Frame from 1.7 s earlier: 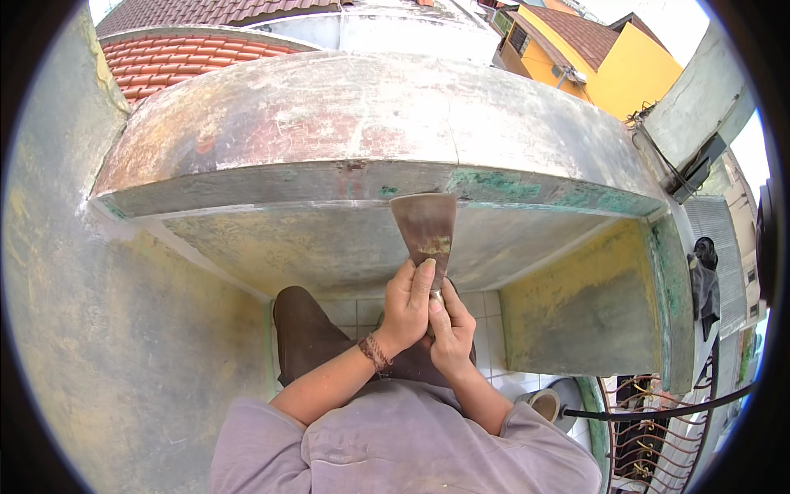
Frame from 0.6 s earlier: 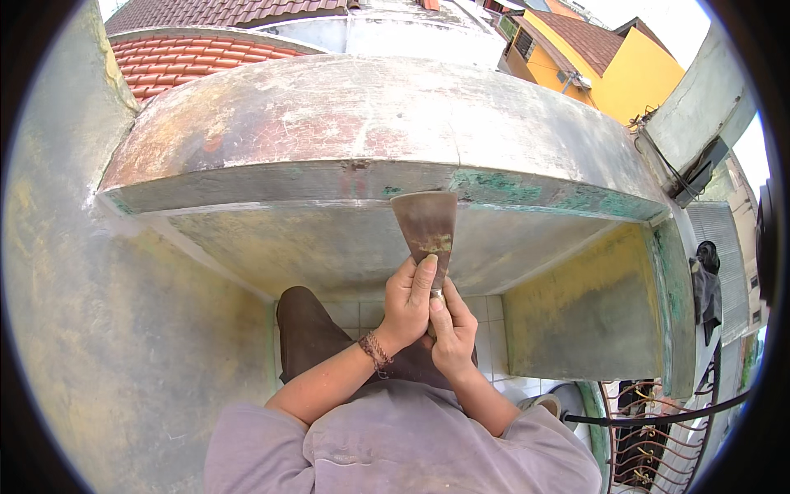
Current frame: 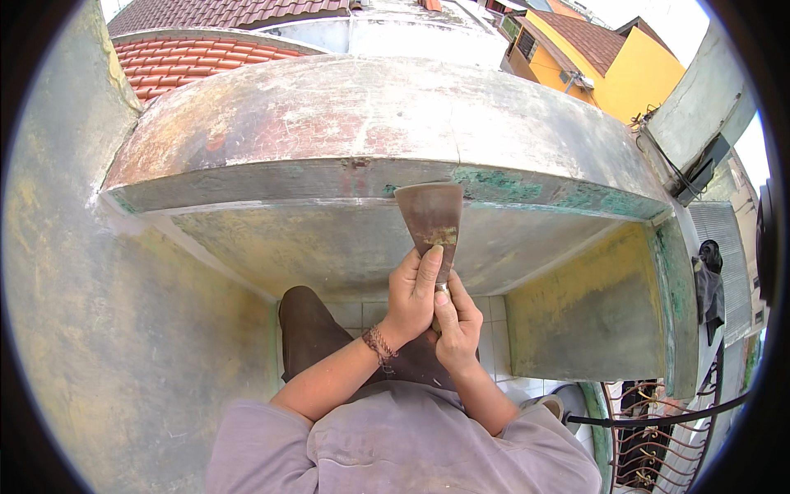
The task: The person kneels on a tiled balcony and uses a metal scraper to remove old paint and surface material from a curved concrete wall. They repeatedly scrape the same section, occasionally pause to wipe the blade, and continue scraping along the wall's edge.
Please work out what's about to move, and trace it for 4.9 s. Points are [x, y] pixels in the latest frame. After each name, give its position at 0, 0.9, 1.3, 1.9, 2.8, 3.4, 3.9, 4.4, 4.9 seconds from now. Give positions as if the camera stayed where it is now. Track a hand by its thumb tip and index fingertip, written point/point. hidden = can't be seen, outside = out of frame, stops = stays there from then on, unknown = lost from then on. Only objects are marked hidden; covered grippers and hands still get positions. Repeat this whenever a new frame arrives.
left hand: [433, 254]/[446, 265] [430, 251]/[445, 263] [431, 253]/[448, 264] [436, 248]/[451, 253] [434, 247]/[450, 245] [430, 254]/[445, 260] [426, 253]/[443, 265] [431, 253]/[446, 266] [423, 256]/[439, 271]

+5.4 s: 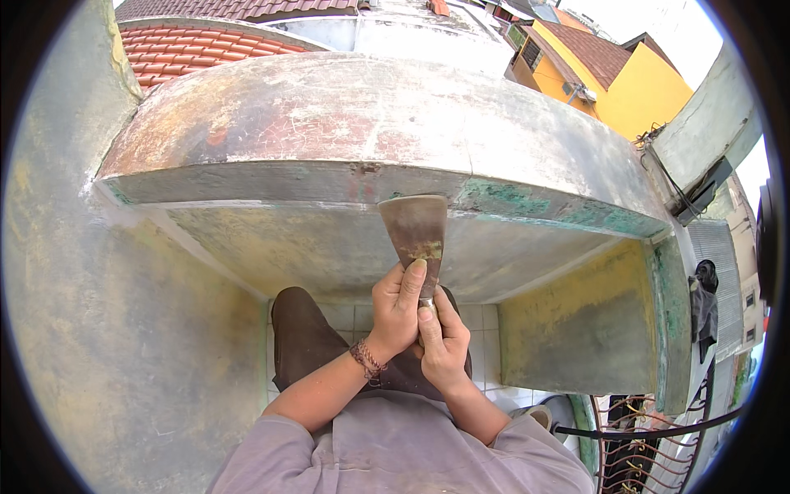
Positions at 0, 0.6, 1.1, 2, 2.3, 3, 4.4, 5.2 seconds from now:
metal scraper with wooden handle: [422, 258] [424, 259] [427, 254] [422, 256] [423, 257] [420, 260] [402, 266] [403, 265]
left hand: [417, 264]/[432, 276] [421, 266]/[435, 277] [425, 260]/[435, 274] [415, 255]/[439, 260] [417, 258]/[434, 268] [419, 263]/[432, 273] [404, 267]/[411, 277] [404, 267]/[415, 274]
right hand: [425, 311]/[427, 281] [427, 310]/[427, 280] [429, 307]/[427, 277] [426, 306]/[420, 277] [424, 313]/[416, 285] [420, 313]/[413, 285] [391, 316]/[383, 287] [393, 315]/[390, 284]

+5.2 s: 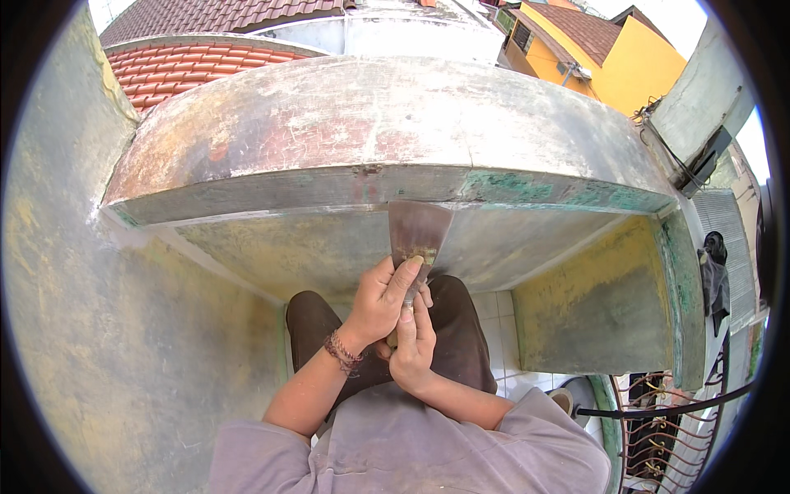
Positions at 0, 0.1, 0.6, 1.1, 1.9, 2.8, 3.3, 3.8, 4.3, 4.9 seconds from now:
metal scraper with wooden handle: [412, 261] [414, 258] [417, 259] [418, 260] [434, 238] [432, 244] [432, 247] [434, 246] [437, 259] [479, 286]
left hand: [413, 263]/[424, 269] [413, 258]/[428, 265] [418, 260]/[429, 272] [422, 262]/[431, 271] [433, 243]/[444, 253] [432, 244]/[445, 261] [431, 245]/[444, 260] [433, 242]/[447, 261] [437, 253]/[451, 268] [418, 230]/[387, 182]
right hand: [407, 311]/[401, 280] [407, 310]/[403, 277] [410, 308]/[404, 280] [415, 309]/[408, 280] [438, 293]/[427, 265] [438, 299]/[427, 274] [436, 300]/[427, 273] [436, 299]/[429, 268] [439, 303]/[431, 278] [488, 325]/[489, 304]

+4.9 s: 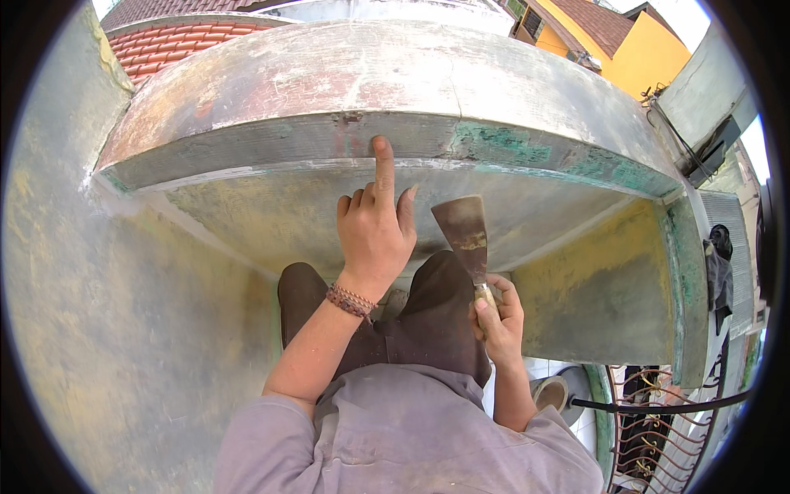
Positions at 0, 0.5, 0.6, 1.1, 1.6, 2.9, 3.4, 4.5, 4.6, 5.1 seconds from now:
metal scraper with wooden handle: [473, 257] [469, 240] [468, 213] [459, 212] [461, 202] [548, 271] [621, 196] [633, 193] [640, 207] [632, 180]
left hand: [408, 192]/[373, 138] [411, 221]/[392, 186] [444, 234]/[417, 183] [452, 240]/[409, 179] [471, 236]/[415, 168] [383, 73]/[359, 38] [423, 45]/[395, 17] unknown
right hand: [481, 298]/[483, 277] [496, 283]/[497, 249] [497, 257]/[492, 227] [491, 250]/[483, 220] [497, 245]/[489, 216] [603, 262]/[602, 248] [705, 260]/[688, 229] [714, 303]/[685, 267] [712, 301]/[684, 262] [714, 291]/[681, 244]

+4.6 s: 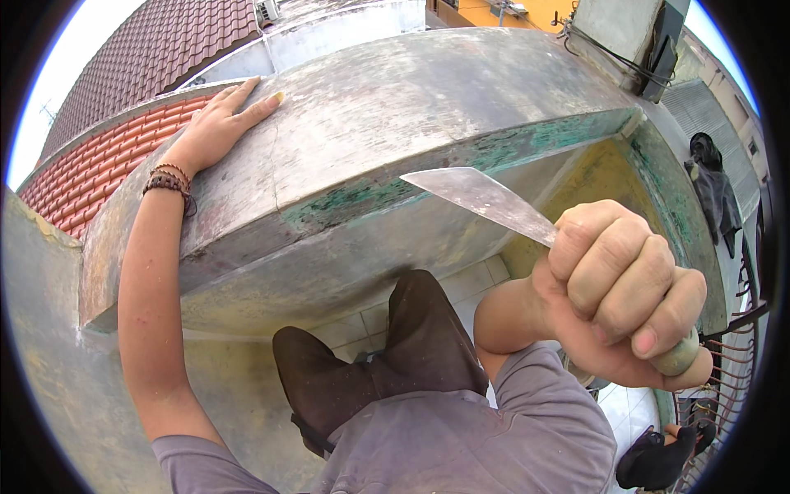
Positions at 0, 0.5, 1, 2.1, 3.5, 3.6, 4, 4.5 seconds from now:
metal scraper with wooden handle: [538, 230] [507, 199] [514, 196] [537, 204] [560, 213] [555, 205] [515, 208] [569, 235]
right hand: [689, 342]/[620, 316] [693, 327]/[611, 290] [702, 332]/[617, 290] [706, 312]/[642, 302] [704, 286]/[649, 267] [690, 270]/[634, 248] [668, 258]/[616, 235] [733, 326]/[662, 326]

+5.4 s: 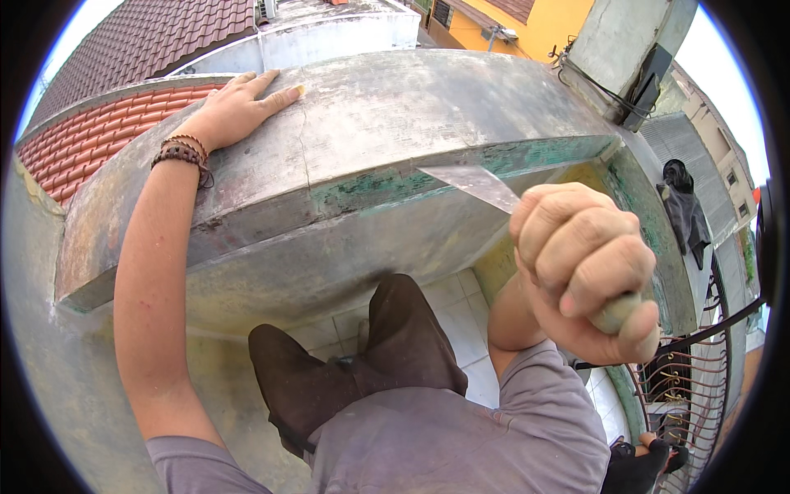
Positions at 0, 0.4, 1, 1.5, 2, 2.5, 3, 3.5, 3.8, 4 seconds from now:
metal scraper with wooden handle: [511, 206] [513, 208] [512, 215] [516, 210] [532, 239] [495, 216] [485, 214] [546, 230] [546, 206] [550, 220]
right hand: [660, 320]/[575, 310] [668, 335]/[579, 305] [644, 347]/[570, 318] [653, 339]/[574, 315] [660, 363]/[581, 339] [645, 339]/[562, 317] [628, 330]/[538, 297] [662, 340]/[576, 313] [662, 297]/[576, 280] [662, 342]/[582, 312]

